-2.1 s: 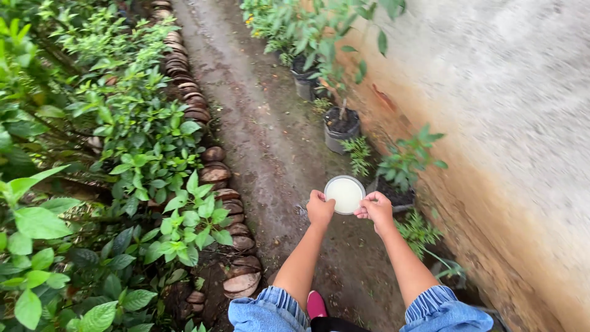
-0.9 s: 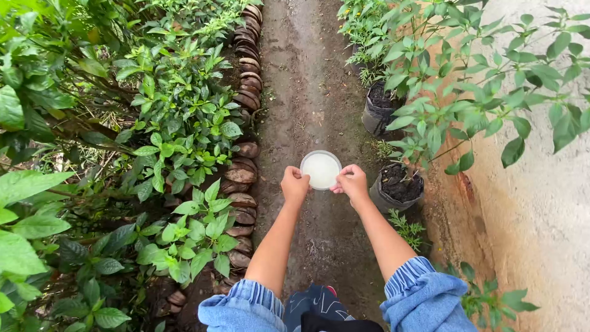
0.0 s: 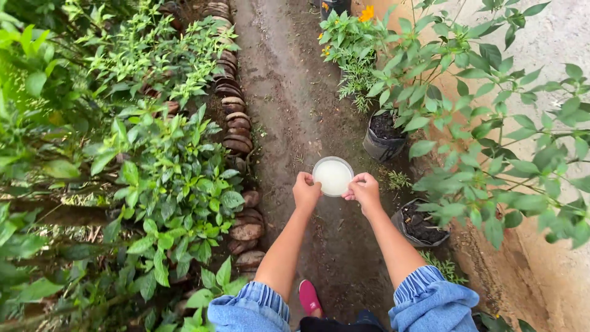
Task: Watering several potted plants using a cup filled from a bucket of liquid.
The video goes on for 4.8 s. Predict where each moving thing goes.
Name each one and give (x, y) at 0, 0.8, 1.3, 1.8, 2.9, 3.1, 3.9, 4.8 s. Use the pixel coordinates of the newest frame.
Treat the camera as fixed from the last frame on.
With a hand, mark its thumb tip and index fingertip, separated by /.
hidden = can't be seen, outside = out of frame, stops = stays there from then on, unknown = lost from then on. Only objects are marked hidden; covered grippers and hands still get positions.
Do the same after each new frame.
clear plastic cup: (333, 176) (339, 166) (349, 183) (374, 195) (389, 197) (381, 195) (344, 133) (344, 115)
left hand: (318, 182)/(312, 178) (327, 170)/(324, 165) (321, 183)/(320, 179) (335, 190)/(334, 187) (335, 188)/(334, 184) (335, 186)/(333, 182) (309, 156)/(308, 154) (309, 119)/(309, 119)
right hand: (350, 184)/(354, 179) (351, 174)/(355, 171) (356, 191)/(360, 190) (377, 204)/(382, 204) (386, 205)/(388, 204) (380, 204)/(381, 205) (349, 144)/(353, 144) (348, 123)/(352, 123)

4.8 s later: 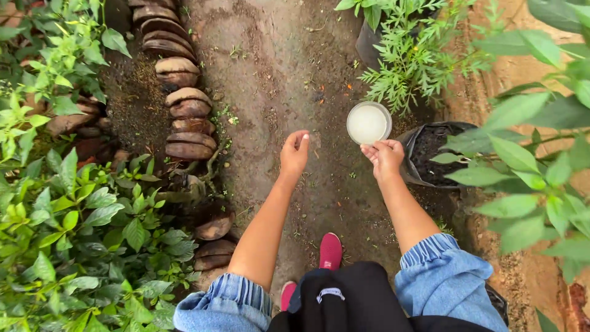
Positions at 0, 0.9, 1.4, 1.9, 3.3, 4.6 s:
clear plastic cup: (369, 124) (380, 112) (362, 113) (318, 70) (412, 29) (460, 1)
left hand: (307, 136)/(307, 133) (264, 128)/(264, 126) (273, 128)/(273, 126) (263, 112)/(262, 108) (311, 24)/(311, 21) (343, 27)/(342, 24)
right hand: (375, 140)/(382, 140) (382, 120)/(384, 120) (361, 128)/(362, 124) (326, 88)/(331, 87) (419, 44)/(427, 46) (455, 19)/(469, 17)

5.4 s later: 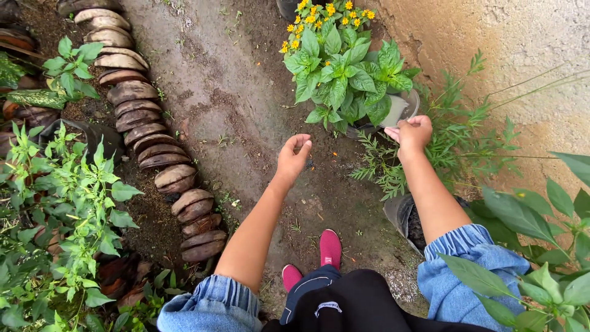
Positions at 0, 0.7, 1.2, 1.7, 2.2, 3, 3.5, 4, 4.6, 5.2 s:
clear plastic cup: (398, 107) (418, 100) (413, 90) (420, 52) (326, 12) (259, 63) (256, 60) (277, 56) (327, 53) (336, 60)
left hand: (310, 143)/(309, 137) (303, 140)/(301, 134) (303, 129)/(301, 124) (271, 129)/(271, 123) (206, 117)/(206, 112) (212, 91)/(213, 89) (214, 84)/(215, 83) (216, 79)/(216, 77) (226, 65)/(226, 62) (248, 42)/(248, 38)
right hand: (400, 120)/(410, 118) (419, 115)/(430, 113) (405, 107)/(415, 111) (411, 76)/(424, 81) (327, 41)/(339, 43) (267, 77)/(273, 76) (263, 69)/(269, 69) (281, 66)/(288, 66) (334, 60)/(338, 63) (344, 64)/(353, 65)

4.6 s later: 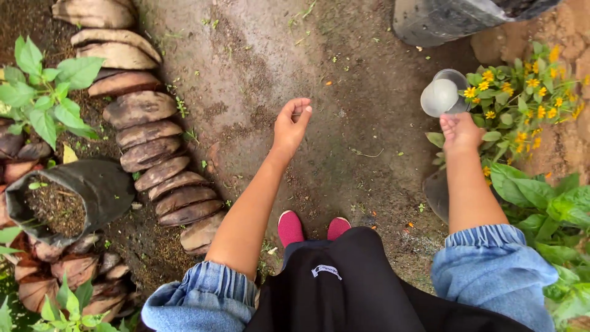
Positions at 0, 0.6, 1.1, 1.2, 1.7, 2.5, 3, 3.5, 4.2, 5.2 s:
clear plastic cup: (446, 94) (462, 114) (449, 107) (456, 105) (431, 108) (282, 53) outside outside outside outside
left hand: (309, 108)/(307, 101) (363, 91)/(361, 82) (388, 94)/(385, 85) (385, 94)/(383, 84) (374, 100)/(371, 90) (249, 76)/(232, 60) outside outside outside outside
right hand: (458, 110)/(461, 114) (478, 128)/(486, 129) (468, 126)/(463, 125) (464, 128)/(458, 125) (442, 130)/(439, 126) (330, 50)/(335, 51) outside unknown

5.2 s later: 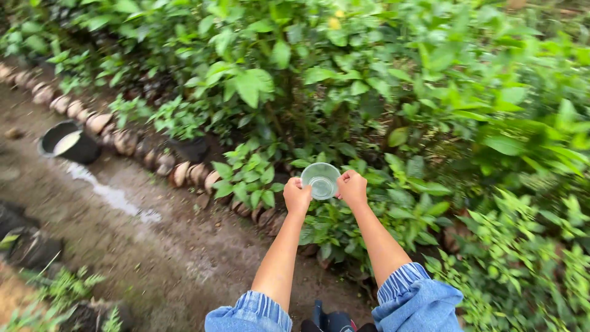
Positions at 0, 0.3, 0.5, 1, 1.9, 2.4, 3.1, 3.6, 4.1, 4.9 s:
clear plastic cup: (321, 181) (268, 180) (239, 179) (192, 172) (97, 172) (77, 159) (55, 140) (35, 130) (41, 126) (45, 131)
left hand: (308, 185)/(303, 182) (257, 188)/(253, 185) (230, 188)/(227, 185) (185, 184)/(181, 182) (88, 185)/(84, 184) (75, 172)/(69, 173) (51, 152)/(47, 152) (29, 139)/(27, 140) (33, 132)/(30, 133) (39, 138)/(36, 138)
right hand: (339, 178)/(339, 181) (283, 172)/(284, 176) (252, 167)/(254, 169) (199, 157)/(202, 160) (100, 157)/(105, 159) (73, 141)/(78, 143) (54, 125)/(57, 125) (34, 116)/(38, 117) (42, 114)/(44, 115) (45, 120)/(47, 120)

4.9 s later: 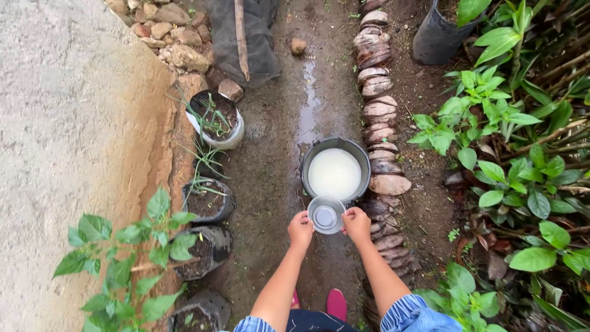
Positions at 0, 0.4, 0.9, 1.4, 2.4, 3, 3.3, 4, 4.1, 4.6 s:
clear plastic cup: (326, 215) (323, 184) (328, 172) (327, 168) (311, 175) (277, 185) (264, 227) outside outside outside
black plastic bucket: (335, 172) (335, 172) (335, 172) (335, 178) (314, 188) (277, 205) (265, 241) outside outside outside
left hand: (312, 219)/(309, 210) (308, 189)/(308, 179) (319, 178)/(314, 165) (304, 179)/(295, 167) (279, 196)/(277, 199) (241, 236)/(240, 241) (240, 291)/(239, 291) outside outside outside
right hand: (343, 212)/(344, 214) (337, 186)/(339, 187) (339, 175)/(341, 176) (362, 174)/(375, 163) (344, 175)/(349, 170) (293, 170)/(298, 163) (266, 201)/(269, 193) outside outside outside

